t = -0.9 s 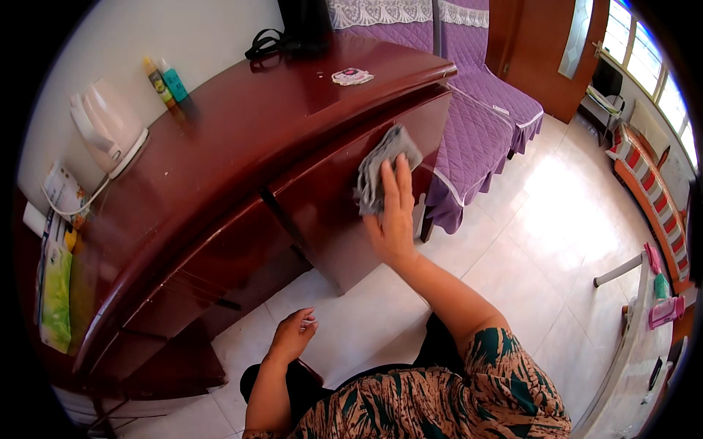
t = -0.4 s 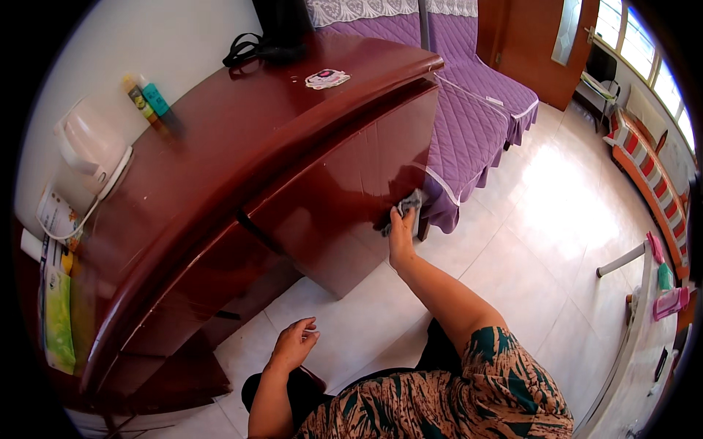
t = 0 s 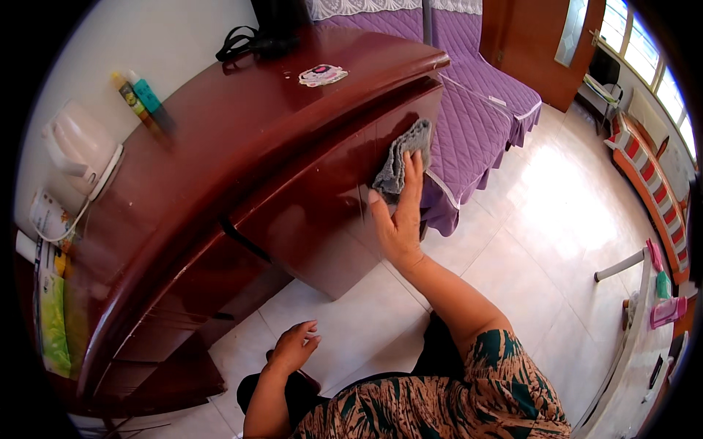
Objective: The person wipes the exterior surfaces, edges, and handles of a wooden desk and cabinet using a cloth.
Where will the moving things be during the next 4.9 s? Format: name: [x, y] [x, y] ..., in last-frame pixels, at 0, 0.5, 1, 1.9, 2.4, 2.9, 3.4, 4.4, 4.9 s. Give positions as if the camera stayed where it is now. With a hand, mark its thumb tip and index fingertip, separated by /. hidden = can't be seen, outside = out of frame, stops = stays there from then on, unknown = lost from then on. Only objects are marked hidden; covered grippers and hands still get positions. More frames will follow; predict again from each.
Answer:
gray cleaning cloth: [403, 157] [427, 131] [411, 106] [403, 115] [416, 172] [405, 239] [411, 241] [417, 234] [410, 241]
left hand: [318, 339]/[313, 322] [318, 337]/[313, 321] [321, 342]/[316, 326] [319, 345]/[314, 328] [323, 344]/[318, 328] [321, 347]/[316, 331] [324, 345]/[320, 329] stops
right hand: [376, 191]/[409, 157] [409, 156]/[435, 123] [405, 135]/[409, 100] [419, 135]/[404, 102] [412, 194]/[427, 154] [396, 245]/[400, 230] [403, 249]/[405, 239] [416, 224]/[420, 222] [402, 245]/[403, 232]

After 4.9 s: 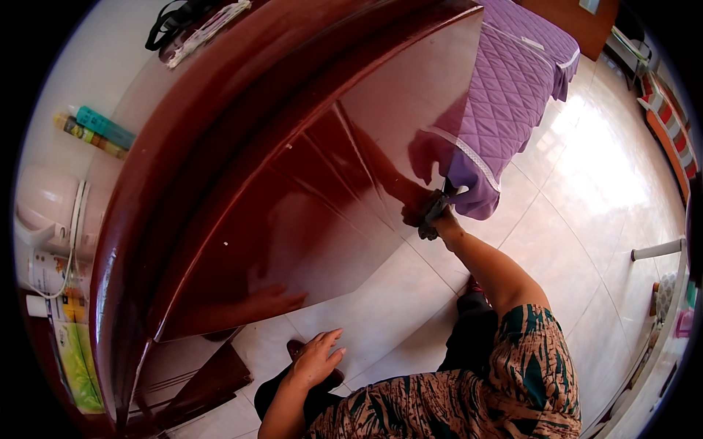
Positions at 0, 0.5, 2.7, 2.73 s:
gray cleaning cloth: [436, 211] [398, 250] [405, 201] [398, 203]
right hand: [427, 217]/[427, 201] [393, 257]/[382, 247] [387, 229]/[408, 194] [384, 234]/[406, 193]

